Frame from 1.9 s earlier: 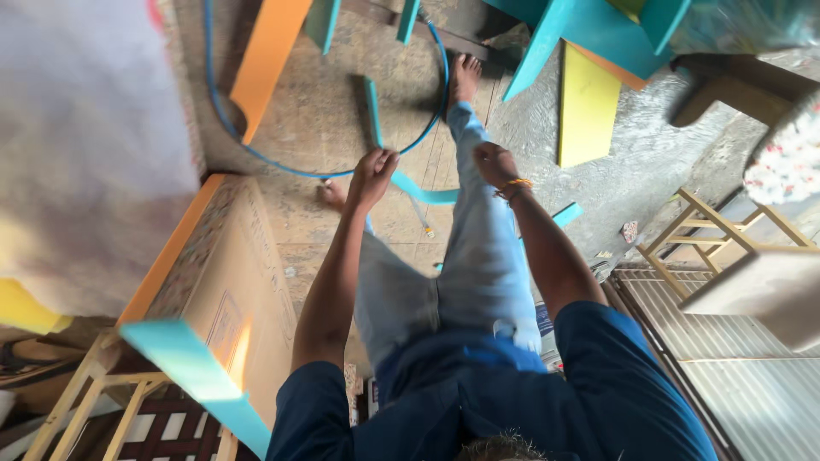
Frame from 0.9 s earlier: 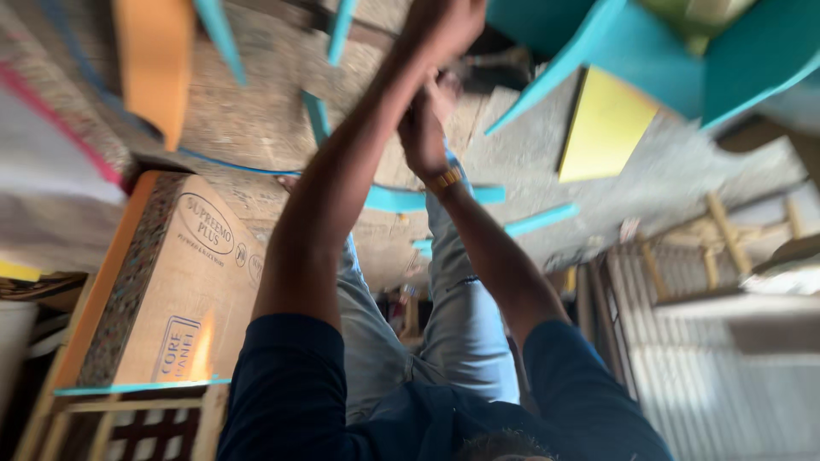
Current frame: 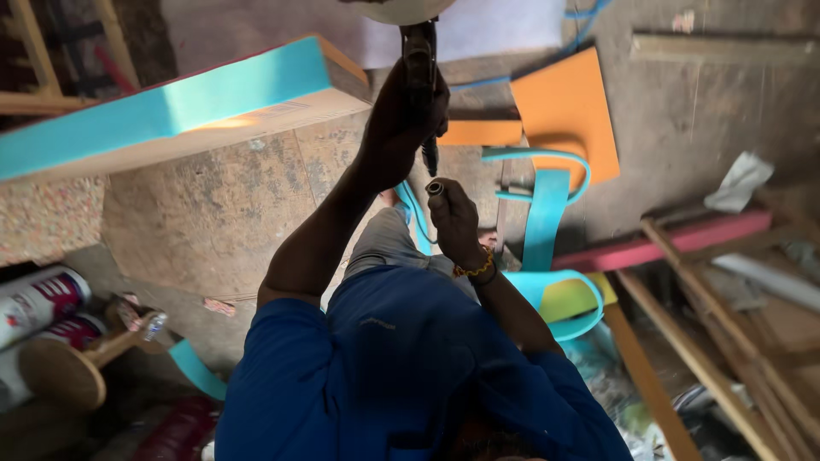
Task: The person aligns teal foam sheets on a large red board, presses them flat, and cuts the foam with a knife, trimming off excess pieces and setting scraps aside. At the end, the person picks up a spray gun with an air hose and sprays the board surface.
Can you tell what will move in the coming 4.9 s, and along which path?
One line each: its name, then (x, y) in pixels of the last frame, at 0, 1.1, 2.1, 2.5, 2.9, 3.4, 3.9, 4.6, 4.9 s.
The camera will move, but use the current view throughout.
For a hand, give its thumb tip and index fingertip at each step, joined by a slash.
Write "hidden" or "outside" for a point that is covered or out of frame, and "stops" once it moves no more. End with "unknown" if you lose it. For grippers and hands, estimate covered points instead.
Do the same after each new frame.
spray gun with white cup: (415, 38) outside outside outside outside outside (295, 141) (306, 106) (250, 38)
blue air hose: (420, 224) (481, 103) outside outside (424, 33) (431, 99) (397, 177) (424, 179) (451, 132)
large red board edged with teal foam: (179, 115) (179, 115) (214, 53) (242, 56) (263, 90) (254, 150) (251, 187) (286, 228) (287, 227)
left hand: (440, 108)/(437, 83) outside (312, 22)/(299, 99) (329, 51)/(297, 105) (345, 100)/(308, 147) (348, 157)/(307, 198) (344, 199)/(302, 239) (371, 233)/(330, 260) (367, 208)/(330, 244)
right hand: (434, 199)/(430, 190) outside outside outside outside outside (308, 162)/(309, 165) (335, 135)/(328, 136) (291, 77)/(289, 78)

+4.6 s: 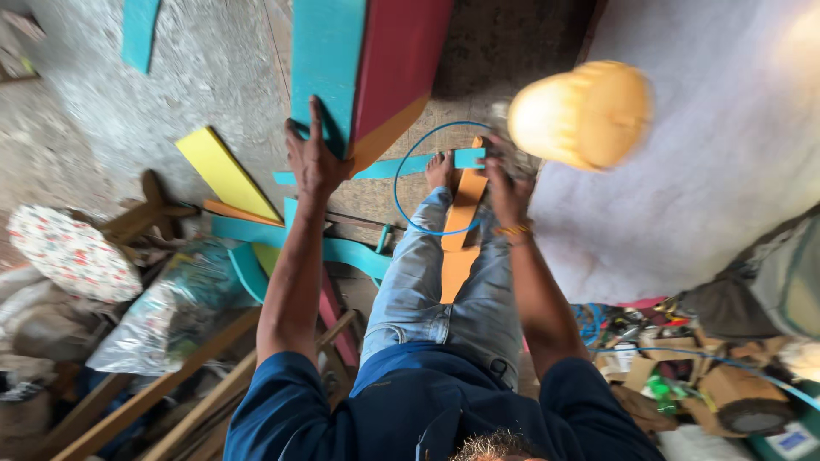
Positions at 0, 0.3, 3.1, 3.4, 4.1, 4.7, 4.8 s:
spray gun with white cup: (545, 122) (668, 159) (483, 182) (512, 125) (556, 22) outside outside
blue air hose: (416, 227) (448, 257) (451, 311) (453, 290) (482, 257) (496, 203) (496, 187)
large red board edged with teal foam: (361, 64) (363, 100) hidden (384, 156) (392, 103) (403, 23) (407, 6)
left hand: (353, 162)/(308, 97) (388, 165)/(336, 110) unknown
right hand: (492, 159)/(495, 138) (584, 191)/(586, 167) (472, 232)/(469, 232) (494, 179)/(491, 177) (536, 71)/(528, 75) outside outside

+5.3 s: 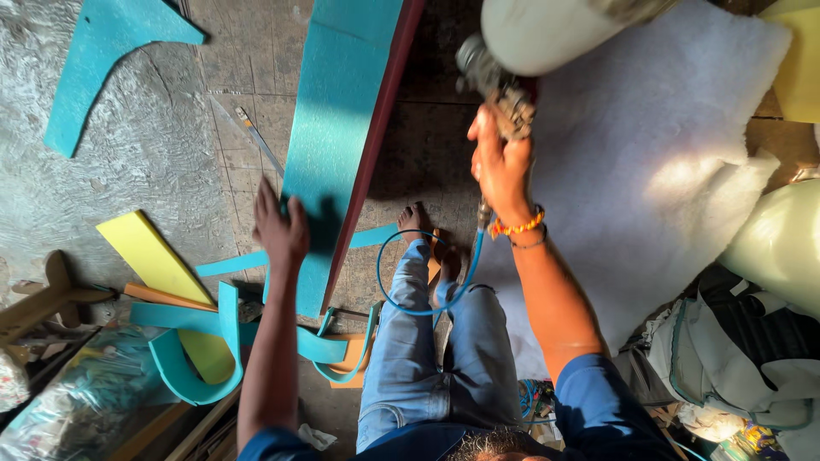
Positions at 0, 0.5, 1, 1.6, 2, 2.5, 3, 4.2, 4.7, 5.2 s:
spray gun with white cup: (519, 51) outside outside outside outside outside outside outside outside outside
blue air hose: (423, 312) (451, 251) (521, 172) (567, 113) (587, 4) outside outside outside outside outside
large red board edged with teal foam: (348, 115) (364, 41) outside outside outside outside outside outside outside outside
left hand: (298, 198)/(263, 179) (364, 57)/(317, 11) (371, 72)/(322, 30) (371, 79)/(320, 42) (364, 82)/(317, 44) outside outside outside outside outside
right hand: (486, 109)/(477, 119) (536, 9)/(525, 11) outside outside outside outside outside outside outside outside

